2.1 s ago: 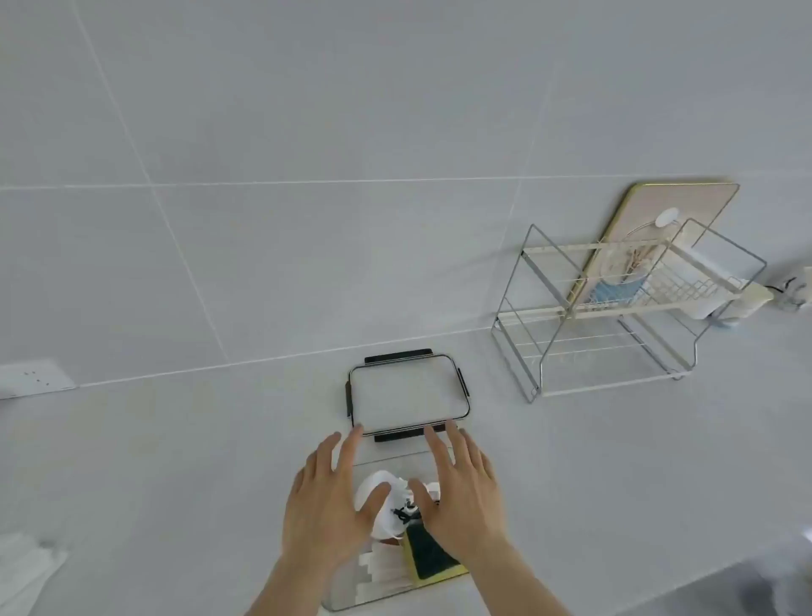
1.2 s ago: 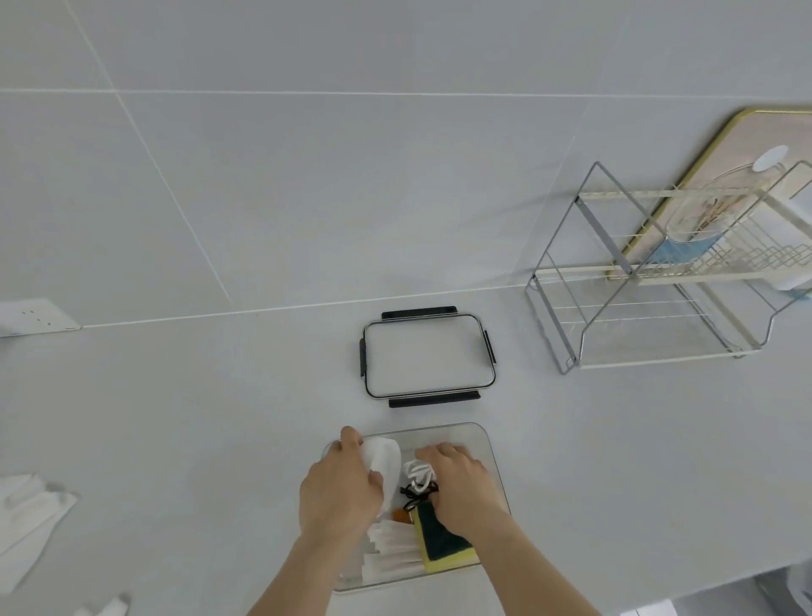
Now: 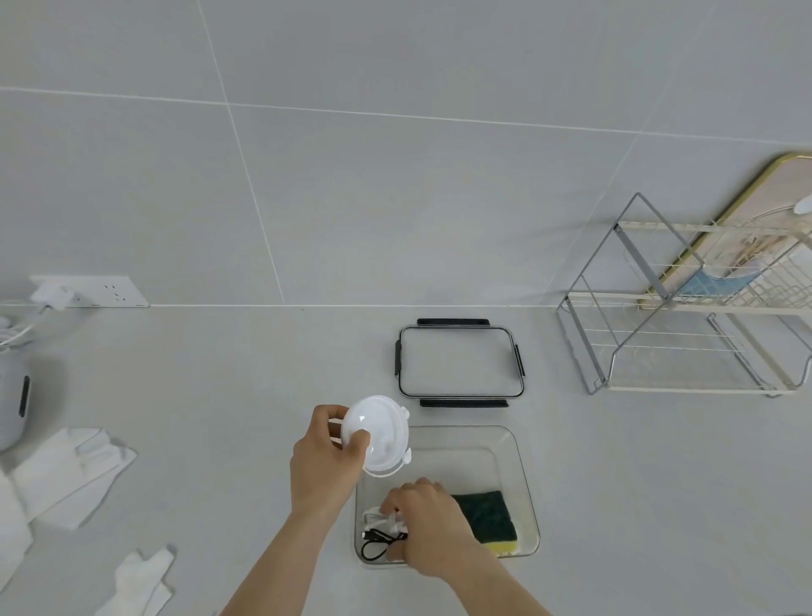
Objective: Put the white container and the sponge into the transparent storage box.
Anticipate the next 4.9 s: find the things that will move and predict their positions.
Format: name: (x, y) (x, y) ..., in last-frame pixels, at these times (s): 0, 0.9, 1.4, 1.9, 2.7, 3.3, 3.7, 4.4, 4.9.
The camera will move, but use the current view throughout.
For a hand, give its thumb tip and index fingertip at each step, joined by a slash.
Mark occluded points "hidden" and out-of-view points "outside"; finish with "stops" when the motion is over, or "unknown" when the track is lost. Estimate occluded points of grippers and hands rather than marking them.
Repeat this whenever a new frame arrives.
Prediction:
round white plastic container: (377, 434) (453, 453) (443, 462) (445, 466) (477, 470) stops
green and yellow sponge: (485, 522) (485, 522) (485, 522) (477, 521) (549, 453) (526, 449) (426, 453) (395, 460) (397, 462)
coiled white cable: (382, 521) (423, 501) stops
coiled black cable: (381, 544) (428, 519) stops
left hand: (362, 437)/(353, 418) (448, 453)/(428, 430) (442, 463)/(422, 455) (446, 463)/(425, 459) (475, 464)/(452, 455) (443, 441)/(437, 448) (388, 451)/(396, 432) (374, 511)/(379, 473) (404, 512)/(411, 486)
right hand: (389, 543)/(385, 503) (469, 454)/(476, 432) (477, 497)/(479, 468) (492, 536)/(488, 492) (551, 478)/(560, 453) (521, 472)/(537, 440) (428, 480)/(432, 447) (406, 493)/(395, 472) (460, 541)/(463, 501)

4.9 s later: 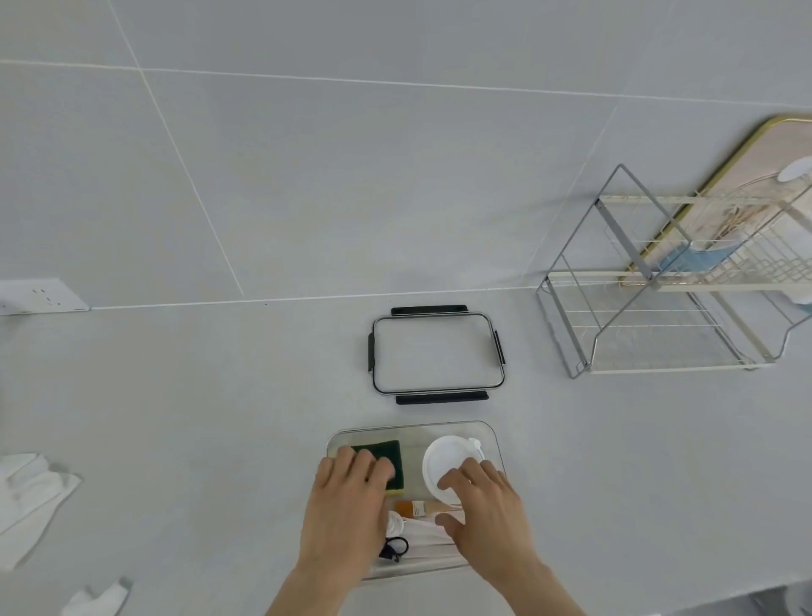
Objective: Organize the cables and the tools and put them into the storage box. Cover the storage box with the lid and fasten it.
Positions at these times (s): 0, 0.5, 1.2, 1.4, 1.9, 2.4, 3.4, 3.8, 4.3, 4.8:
clear lid with black latches: (436, 353) (436, 353) (436, 353) (436, 353) (436, 353) (436, 353) (436, 353) (439, 352) (438, 355) (429, 327)
left hand: (380, 524)/(386, 496) (401, 520)/(404, 496) (430, 524)/(446, 505) (402, 505)/(416, 483) (345, 526)/(369, 503) (345, 528)/(371, 507) (390, 322)/(375, 313) (386, 349)/(361, 344) (366, 358)/(364, 349) (342, 336)/(362, 325)
right hand: (440, 548)/(443, 506) (456, 513)/(444, 491) (478, 556)/(451, 515) (479, 535)/(452, 501) (420, 538)/(397, 515) (421, 539)/(428, 553) (519, 339)/(513, 335) (503, 347)/(511, 343) (501, 351)/(498, 348) (495, 329)/(493, 326)

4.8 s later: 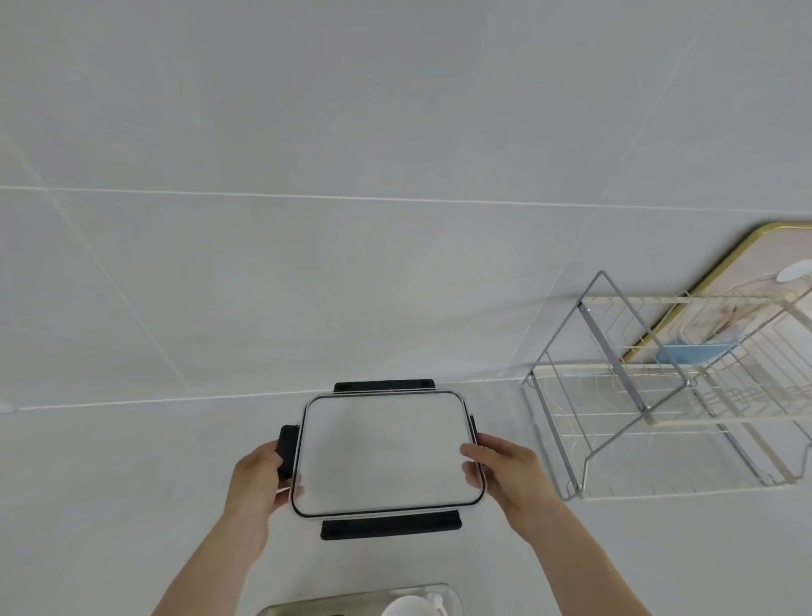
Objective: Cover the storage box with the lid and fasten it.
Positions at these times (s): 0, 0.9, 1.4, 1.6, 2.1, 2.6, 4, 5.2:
clear lid with black latches: (387, 455) (318, 535) outside outside outside outside outside outside
left hand: (280, 470)/(305, 454) (135, 560)/(154, 553) outside outside outside outside outside outside
right hand: (464, 457)/(463, 450) (494, 547)/(474, 528) outside outside outside outside outside outside/(369, 553)

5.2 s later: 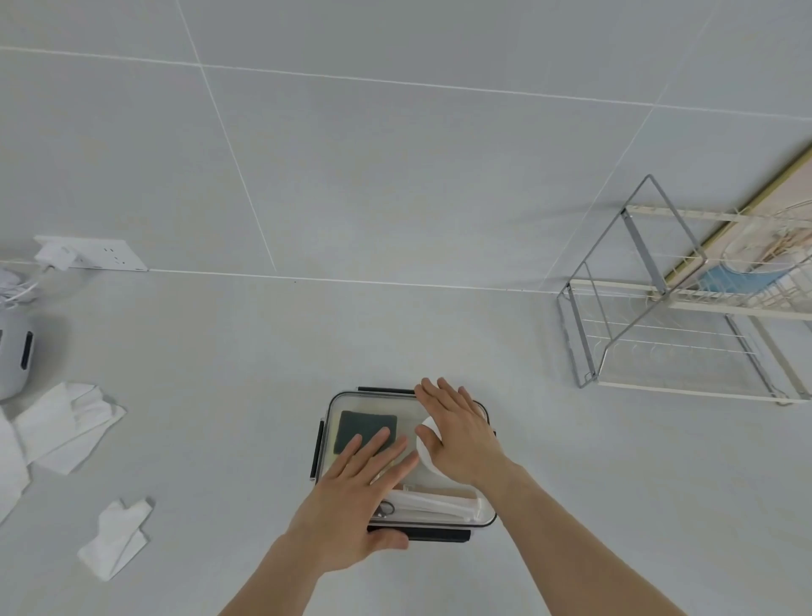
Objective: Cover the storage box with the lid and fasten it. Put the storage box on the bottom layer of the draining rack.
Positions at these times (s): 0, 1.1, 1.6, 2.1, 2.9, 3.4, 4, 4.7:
round white plastic container: (428, 445) (428, 445) (428, 445) (428, 445) (428, 445) (428, 445) (428, 445) (459, 350)
green and yellow sponge: (365, 433) (365, 433) (365, 433) (365, 433) (365, 433) (365, 433) (365, 433) (374, 343)
coiled white cable: (361, 477) (361, 477) (361, 477) (361, 477) (361, 477) (361, 477) (361, 477) (375, 383)
coiled black cable: (383, 509) (383, 509) (383, 509) (383, 509) (383, 509) (383, 509) (383, 509) (348, 391)
clear lid with black latches: (405, 460) (412, 436) (416, 436) (415, 441) (414, 438) (415, 439) (414, 437) (409, 357)
transparent storage box: (405, 465) (405, 465) (405, 465) (405, 465) (405, 465) (405, 465) (412, 452) (413, 369)
left hand: (414, 540)/(415, 452) (415, 515)/(418, 433) (415, 443)/(413, 411) (407, 368)/(400, 374) (396, 353)/(395, 359) (400, 353)/(393, 365) (371, 412)/(335, 402) (351, 356)/(326, 353)
right hand: (421, 421)/(419, 380) (415, 397)/(421, 368) (438, 414)/(456, 370) (457, 386)/(473, 371) (450, 378)/(447, 367) (451, 377)/(449, 372) (468, 434)/(485, 436) (480, 363)/(487, 362)

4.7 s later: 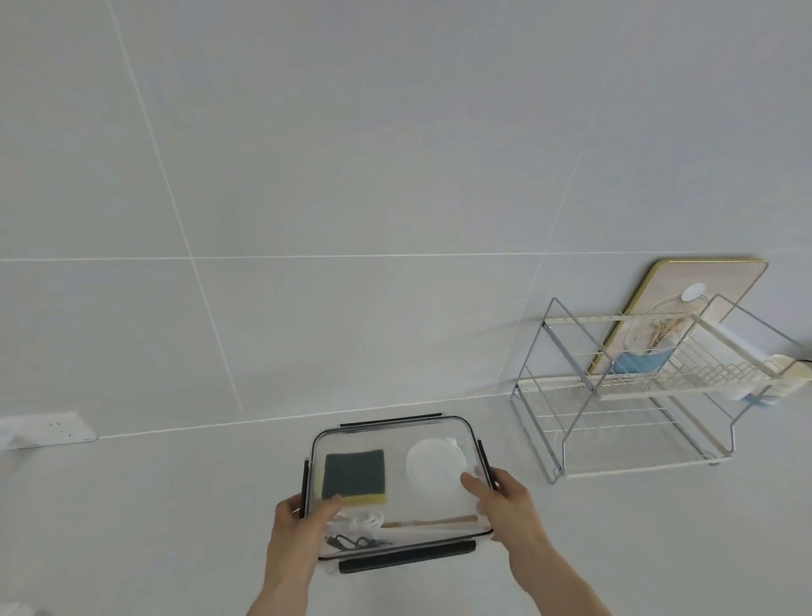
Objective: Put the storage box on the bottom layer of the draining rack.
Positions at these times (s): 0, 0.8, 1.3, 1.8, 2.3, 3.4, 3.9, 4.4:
round white plastic container: (436, 467) (521, 400) (672, 462) (691, 419) (639, 405) (639, 394) stops
green and yellow sponge: (354, 476) (429, 388) (603, 451) (644, 418) (597, 406) (599, 391) (593, 388) (609, 384)
coiled white cable: (358, 521) (507, 504) (601, 493) (653, 451) (602, 433) (613, 417) (607, 414) (619, 408)
coiled black cable: (354, 542) (415, 466) (620, 503) (674, 456) (626, 440) hidden hidden hidden
clear lid with black latches: (398, 489) (484, 396) (665, 467) (693, 424) (636, 408) (631, 394) (622, 392) (638, 386)
transparent storage box: (398, 498) (482, 416) (657, 474) (687, 433) (633, 415) (630, 400) (622, 397) (639, 391)
left hand: (346, 500)/(316, 501) (411, 386)/(390, 389) (598, 462)/(565, 462) (665, 440)/(621, 436) (605, 452)/(579, 440) (625, 445)/(613, 412) (616, 455)/(597, 418) (645, 448)/(629, 419)
right hand: (464, 482)/(469, 479) (564, 405)/(564, 414) (721, 466)/(710, 480) (728, 428)/(723, 431) (673, 412)/(668, 410) (657, 409)/(665, 388) (653, 404)/(658, 384) (670, 416)/(678, 400)

